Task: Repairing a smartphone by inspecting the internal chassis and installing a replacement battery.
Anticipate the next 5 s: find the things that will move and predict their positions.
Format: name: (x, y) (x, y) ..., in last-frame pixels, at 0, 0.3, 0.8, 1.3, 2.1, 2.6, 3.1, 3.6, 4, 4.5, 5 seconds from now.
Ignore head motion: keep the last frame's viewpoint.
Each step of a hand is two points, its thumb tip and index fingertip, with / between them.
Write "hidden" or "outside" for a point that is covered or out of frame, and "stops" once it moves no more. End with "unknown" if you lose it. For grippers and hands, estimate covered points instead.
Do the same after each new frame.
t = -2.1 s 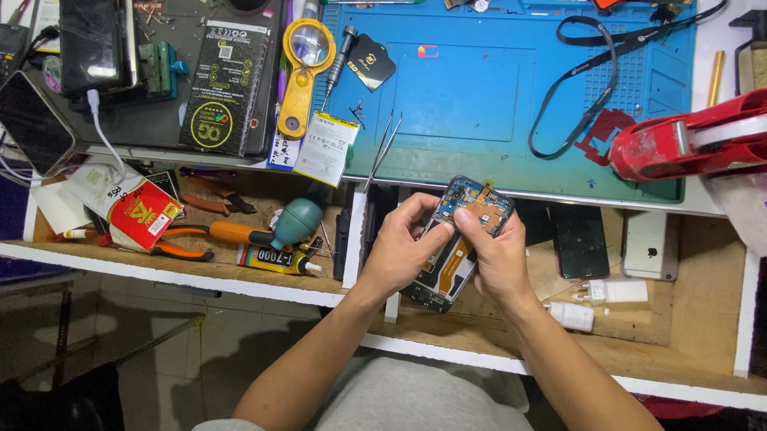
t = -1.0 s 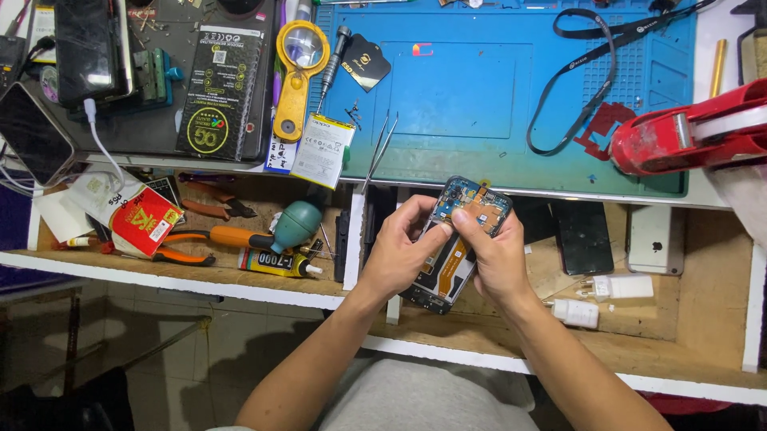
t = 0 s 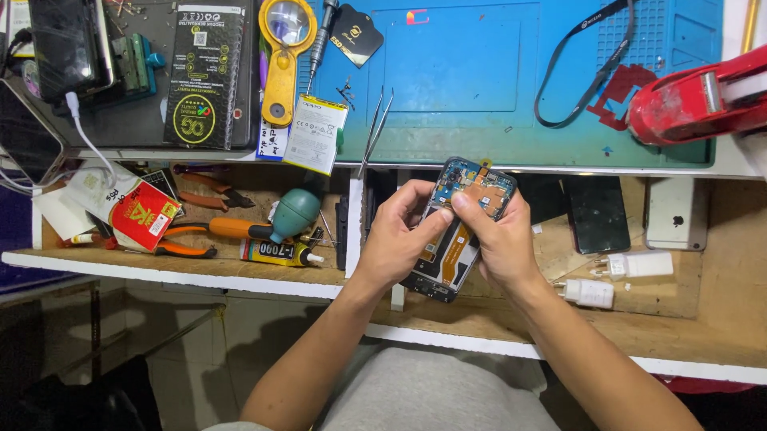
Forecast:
left hand: (450, 214)/(450, 195) (449, 213)/(448, 196) (453, 209)/(455, 185) (448, 206)/(456, 185) (445, 207)/(453, 185) (453, 217)/(458, 172) (444, 226)/(456, 174) (446, 223)/(456, 177) (450, 218)/(457, 177) stops
right hand: (454, 193)/(461, 191) (454, 195)/(462, 191) (455, 188)/(465, 185) (461, 189)/(472, 190) (461, 189)/(471, 189) (463, 182)/(475, 176) (465, 184)/(478, 175) (462, 187)/(474, 178) (461, 188)/(473, 180) (459, 186)/(474, 178) (458, 186)/(472, 184)

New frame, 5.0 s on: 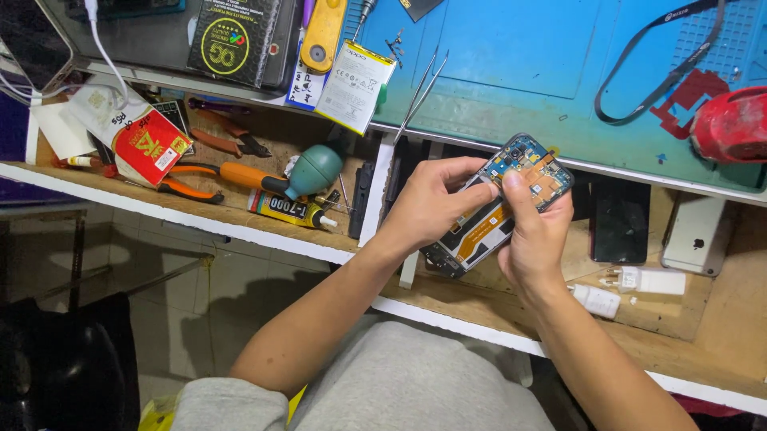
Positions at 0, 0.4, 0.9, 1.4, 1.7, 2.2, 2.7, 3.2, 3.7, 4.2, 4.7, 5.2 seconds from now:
opened smartphone chassis: (495, 206) (498, 208) (516, 200) (581, 183) (564, 186) (558, 188) (563, 191) stops
white phone battery with yellow edges: (355, 87) (355, 87) (355, 87) (355, 87) (356, 91) (325, 64) (322, 91) (481, 206) (499, 221) (505, 225) (468, 201) (429, 210)
left hand: (502, 190)/(507, 167) (505, 188)/(511, 165) (464, 165)/(462, 134) (272, 37)/(269, 0) (372, 140)/(335, 81) (316, 97)/(318, 85) (313, 110)/(319, 97) (472, 230)/(505, 209) (506, 239)/(534, 234) (503, 250)/(544, 239) (462, 223)/(481, 204) (445, 271)/(436, 209)
right hand: (507, 170)/(522, 171) (516, 170)/(529, 170) (542, 166)/(558, 160) (628, 156)/(645, 147) (606, 156)/(625, 148) (596, 155)/(615, 148) (607, 152)/(621, 144) (600, 159)/(613, 160) (604, 156)/(614, 149) (597, 156)/(611, 146) (601, 157)/(615, 149) (600, 163)/(615, 151)

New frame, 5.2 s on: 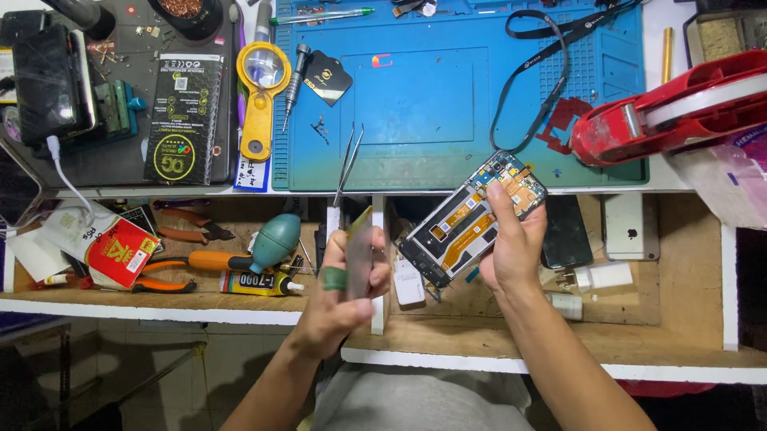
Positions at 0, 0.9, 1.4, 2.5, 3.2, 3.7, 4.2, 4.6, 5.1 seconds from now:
opened smartphone chassis: (472, 219) (466, 224) (458, 230) (457, 231) (450, 232) stops
white phone battery with yellow edges: (358, 257) (398, 144) stops
left hand: (374, 308)/(359, 257) (418, 168)/(396, 147) (440, 237)/(440, 198) (437, 254)/(443, 195) (434, 238)/(436, 200) (439, 228)/(437, 202) stops
right hand: (494, 188)/(506, 175) (484, 185)/(492, 173) (465, 194)/(474, 187) (465, 192)/(474, 187) (458, 196)/(466, 187) stops

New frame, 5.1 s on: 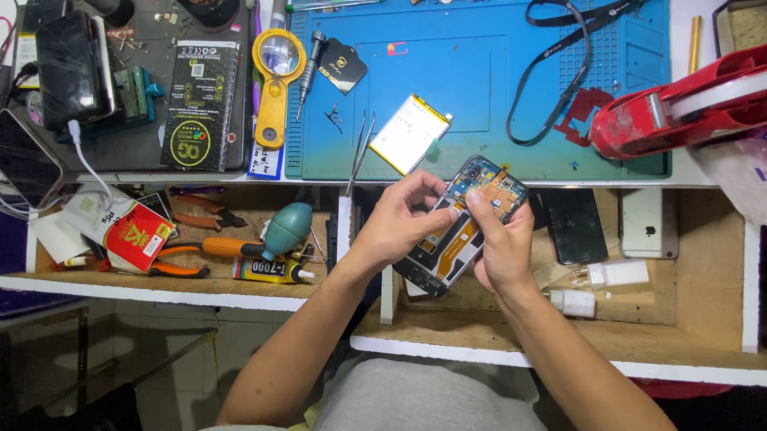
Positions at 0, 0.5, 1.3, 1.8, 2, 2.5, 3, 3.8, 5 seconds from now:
left hand: (454, 219)/(450, 199) (454, 215)/(450, 198) (451, 212)/(458, 189) (456, 212)/(460, 189) (460, 212)/(463, 189) (460, 211)/(463, 189) (455, 216)/(460, 195) (452, 218)/(456, 200) (413, 158)/(415, 139)
right hand: (468, 189)/(479, 183) (467, 189)/(478, 182) (459, 193)/(472, 187) (461, 191)/(472, 186) (459, 192)/(470, 188) (456, 193)/(467, 189) (453, 197)/(464, 190) (454, 195)/(468, 191) (468, 188)/(482, 185)

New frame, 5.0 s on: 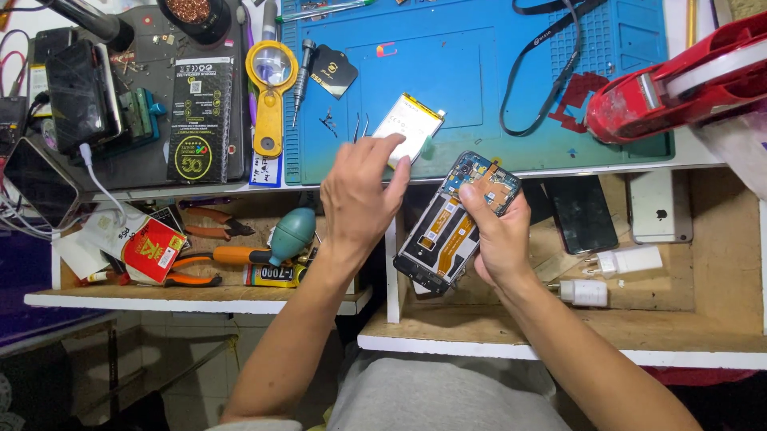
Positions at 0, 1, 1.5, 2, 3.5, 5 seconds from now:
opened smartphone chassis: (457, 224) (467, 220) (465, 219) (461, 220) (446, 230) (404, 230)
white phone battery with yellow edges: (405, 132) (418, 249) (436, 248) (441, 243) (437, 249) (405, 249)
left hand: (403, 157)/(404, 139) (415, 261)/(429, 252) (436, 267)/(447, 245) (456, 271)/(448, 235) (434, 240)/(437, 209) (395, 242)/(388, 194)
right hand: (460, 183)/(474, 179) (466, 181)/(479, 178) (463, 184)/(475, 178) (459, 186)/(473, 179) (442, 196)/(454, 192) (413, 229)/(405, 196)

